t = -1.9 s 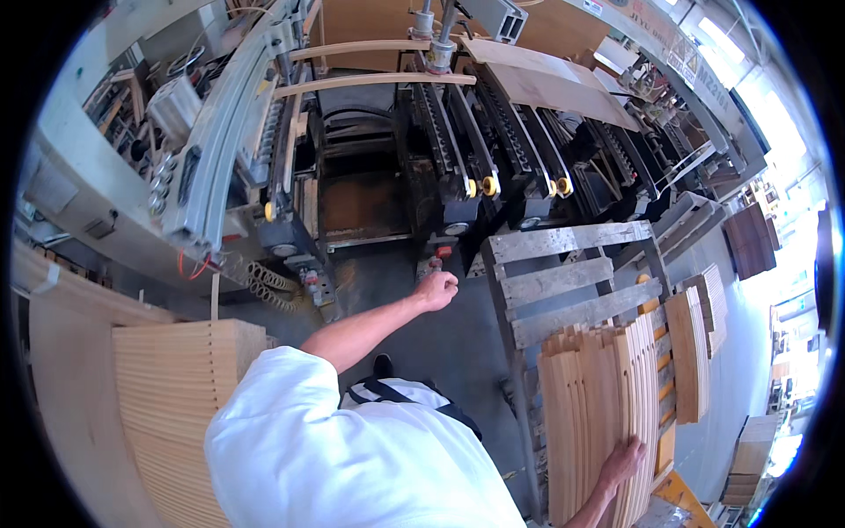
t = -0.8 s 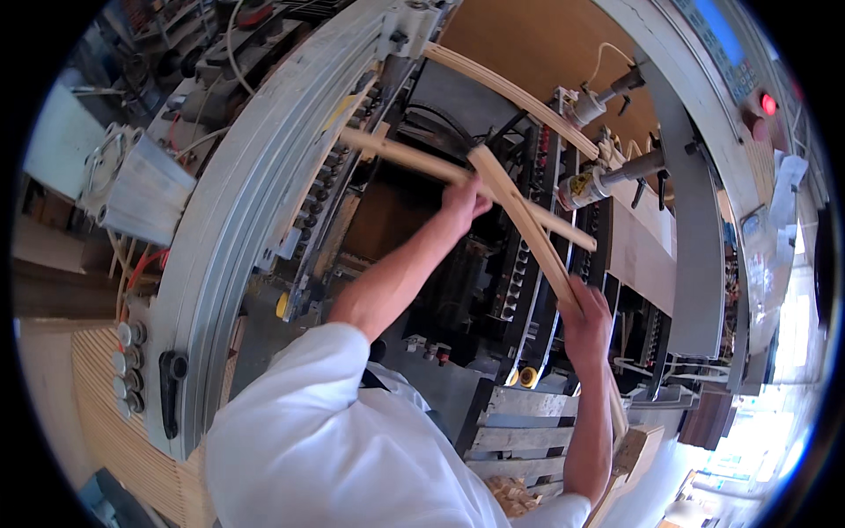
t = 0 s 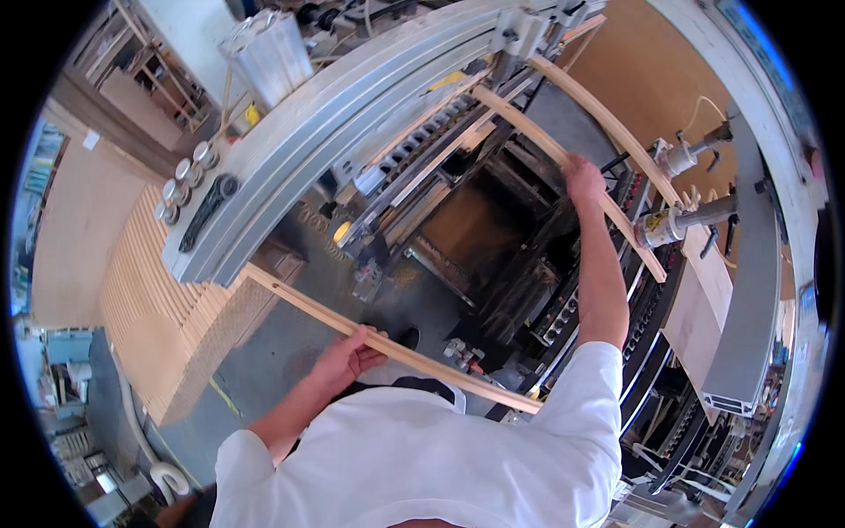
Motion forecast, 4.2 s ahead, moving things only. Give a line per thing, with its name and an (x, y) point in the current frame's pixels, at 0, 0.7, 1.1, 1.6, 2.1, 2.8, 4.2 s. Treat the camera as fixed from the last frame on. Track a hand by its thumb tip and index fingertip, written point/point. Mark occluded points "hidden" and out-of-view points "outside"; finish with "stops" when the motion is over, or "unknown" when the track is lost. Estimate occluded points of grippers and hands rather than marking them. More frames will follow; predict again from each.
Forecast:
curved wooden slat: (380, 343) (366, 352) (367, 349) (314, 354) (265, 348) (267, 400) (132, 328)
curved wooden slat: (581, 174) (575, 170) (572, 173) (544, 178) stops
left hand: (360, 328)/(375, 331) (331, 330)/(347, 337) (327, 320)/(342, 327) (310, 320)/(324, 321) (291, 320)/(307, 327) (287, 365)/(280, 341) (156, 335)/(159, 341)
right hand: (563, 166)/(567, 152) (555, 159)/(561, 147) (554, 163)/(560, 150) (465, 189)/(472, 171) (357, 348)/(341, 320) (369, 377)/(340, 358) (373, 367)/(376, 359)

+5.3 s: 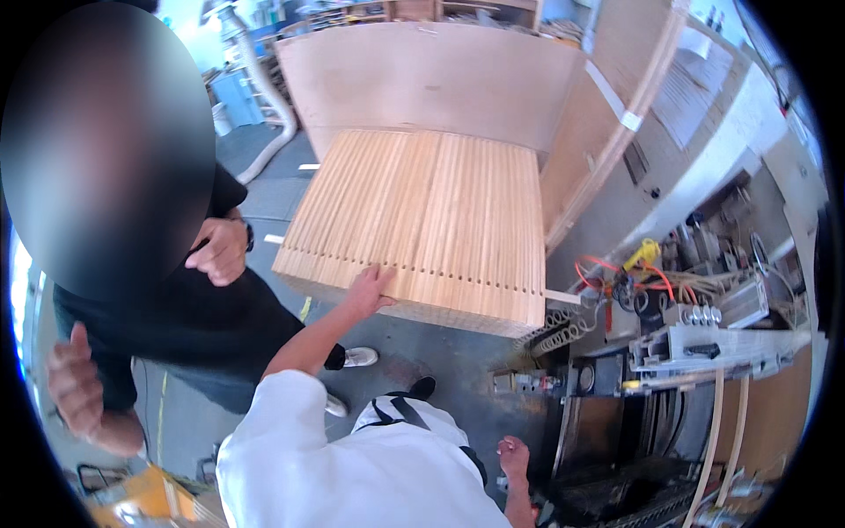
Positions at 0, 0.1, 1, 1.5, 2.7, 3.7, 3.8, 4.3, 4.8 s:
left hand: (394, 303)/(395, 268) (396, 302)/(397, 267) (343, 456)/(342, 457) (362, 355)/(362, 356) (341, 435)/(342, 438) (375, 396)/(373, 393) (389, 391)/(386, 390) (399, 396)/(399, 396) (452, 400)/(453, 399)
right hand: (503, 443)/(503, 441) (504, 441)/(503, 438) (492, 439)/(491, 436) (480, 424)/(482, 421) (490, 430)/(493, 427) (485, 447)/(488, 442) (487, 448)/(490, 442) (481, 452)/(487, 450) (496, 488)/(504, 487)

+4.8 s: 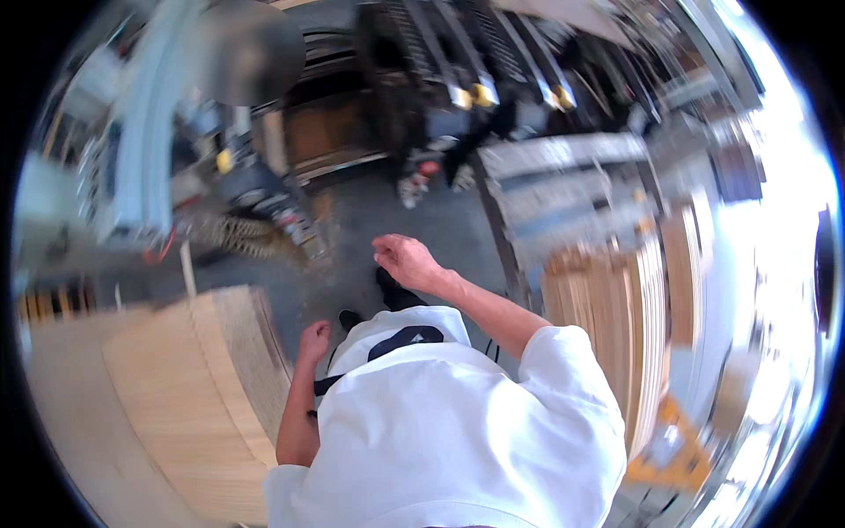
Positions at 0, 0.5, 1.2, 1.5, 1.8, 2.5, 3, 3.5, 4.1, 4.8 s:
curved wooden slat: outside outside outside outside outside (328, 130) (279, 288) (308, 356) (290, 406) (208, 447)
curved wooden slat: hidden hidden (641, 401) (642, 417) (665, 363) (404, 10) outside outside outside outside
left hand: (319, 320)/(320, 316) (351, 286)/(352, 285) (377, 18)/(377, 12) (360, 5)/outside (355, 5)/outside (350, 147)/(344, 137) (299, 299)/(285, 297) (325, 351)/(318, 357) (314, 414)/(306, 412) (197, 442)/(207, 447)
right hand: (375, 251)/(374, 239) (638, 324)/(652, 317) (635, 407)/(641, 406) (635, 413)/(637, 414) (662, 360)/(672, 354) (405, 13)/(396, 5) outside outside outside (311, 249)/(304, 240)

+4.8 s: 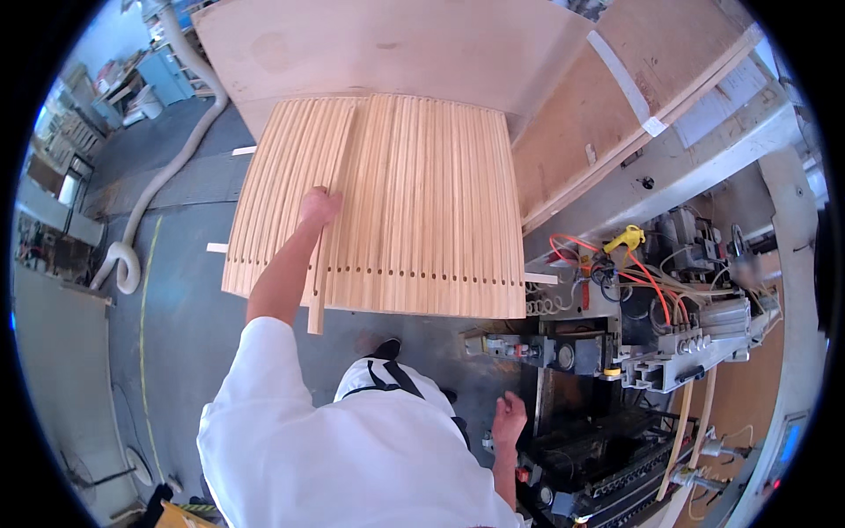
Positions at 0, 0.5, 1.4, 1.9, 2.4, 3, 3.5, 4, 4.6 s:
curved wooden slat: (330, 205) (331, 173) hidden hidden hidden hidden hidden hidden hidden
curved wooden slat: (681, 433) (681, 433) (681, 433) (679, 426) (648, 440) (586, 457) (503, 417) (435, 406) (275, 248)
curved wooden slat: hidden hidden outside outside outside (664, 429) (675, 418) stops
left hand: (340, 195)/(327, 198) (351, 167)/(349, 165) (579, 468)/(585, 466) (660, 423)/(676, 416) (635, 444)/(642, 443) (548, 451)/(560, 441) (466, 417)/(471, 398) (404, 405)/(406, 389) (279, 246)/(277, 239)
right hand: (503, 402)/(510, 395) (488, 444)/(494, 441) outside outside outside (662, 413)/(668, 408) (671, 406)/(675, 407) (674, 403)/(676, 403) (625, 373)/(631, 368)

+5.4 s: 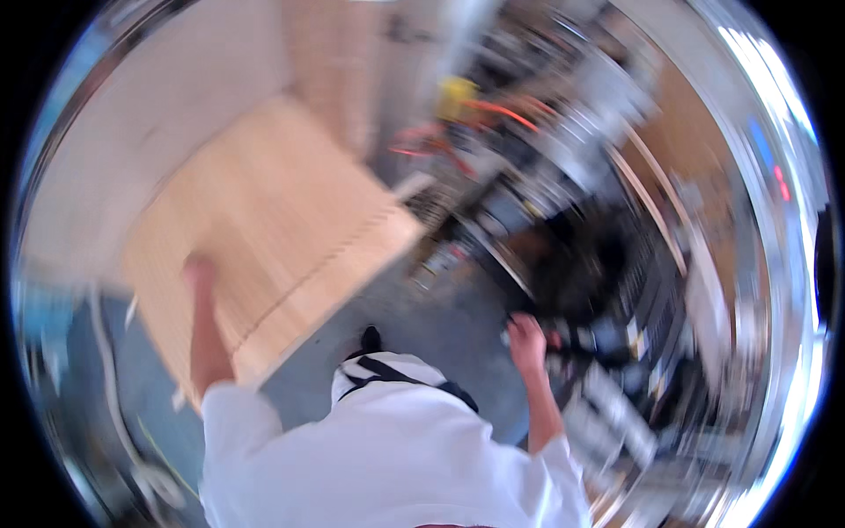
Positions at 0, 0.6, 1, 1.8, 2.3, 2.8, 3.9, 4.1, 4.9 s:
curved wooden slat: (654, 207) (654, 207) (654, 207) (639, 209) (592, 288) (510, 304) (329, 375) (240, 358) (210, 264)
curved wooden slat: hidden hidden outside (670, 402) (660, 233) (652, 201) (653, 197) (662, 211) (662, 211)
left hand: (204, 256)/(198, 254) (496, 330)/(503, 326) (598, 283)/(602, 279) (633, 218)/(638, 214) (588, 303)/(595, 291) (501, 320)/(501, 299) (331, 394)/(318, 379) (253, 378)/(249, 367) (208, 250)/(211, 252)
right hand: (512, 326)/(514, 318) (580, 524)/(593, 524) outside (676, 396)/(683, 390) (646, 228)/(650, 220) (638, 199)/(643, 196) (628, 178)/(634, 174) (575, 198)/(577, 191) (518, 324)/(519, 318)

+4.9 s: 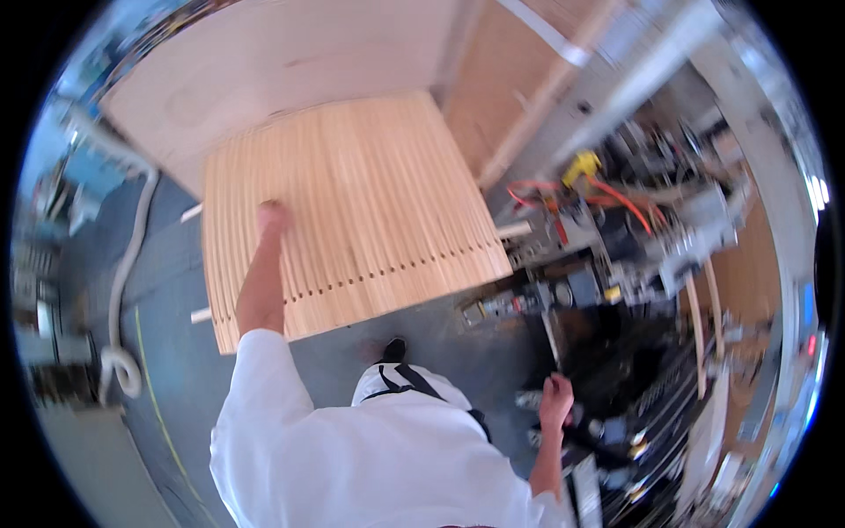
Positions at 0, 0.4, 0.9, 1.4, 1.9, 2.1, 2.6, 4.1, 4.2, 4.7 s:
curved wooden slat: (698, 333) (698, 333) (698, 333) (698, 333) (694, 300) (680, 320) (645, 374) (593, 359) (595, 360) (587, 360)
curved wooden slat: hidden hidden hidden outside (646, 505) (672, 453) (671, 361) (675, 325) (674, 323) (673, 331)
left hand: (279, 204)/(279, 206) (285, 174)/(278, 162) (579, 364)/(585, 360) (663, 311)/(668, 304) (677, 296)/(684, 289) (662, 325)/(667, 320) (616, 392)/(622, 389) (556, 369)/(560, 364) (556, 369)/(560, 363) (548, 365)/(551, 358)
right hand: (550, 381)/(552, 376) (562, 432)/(570, 425) outside outside (638, 509)/(651, 504) (668, 456)/(680, 448) (683, 339)/(685, 340) (684, 298)/(686, 299) (683, 296)/(685, 297) (684, 307)/(686, 304)

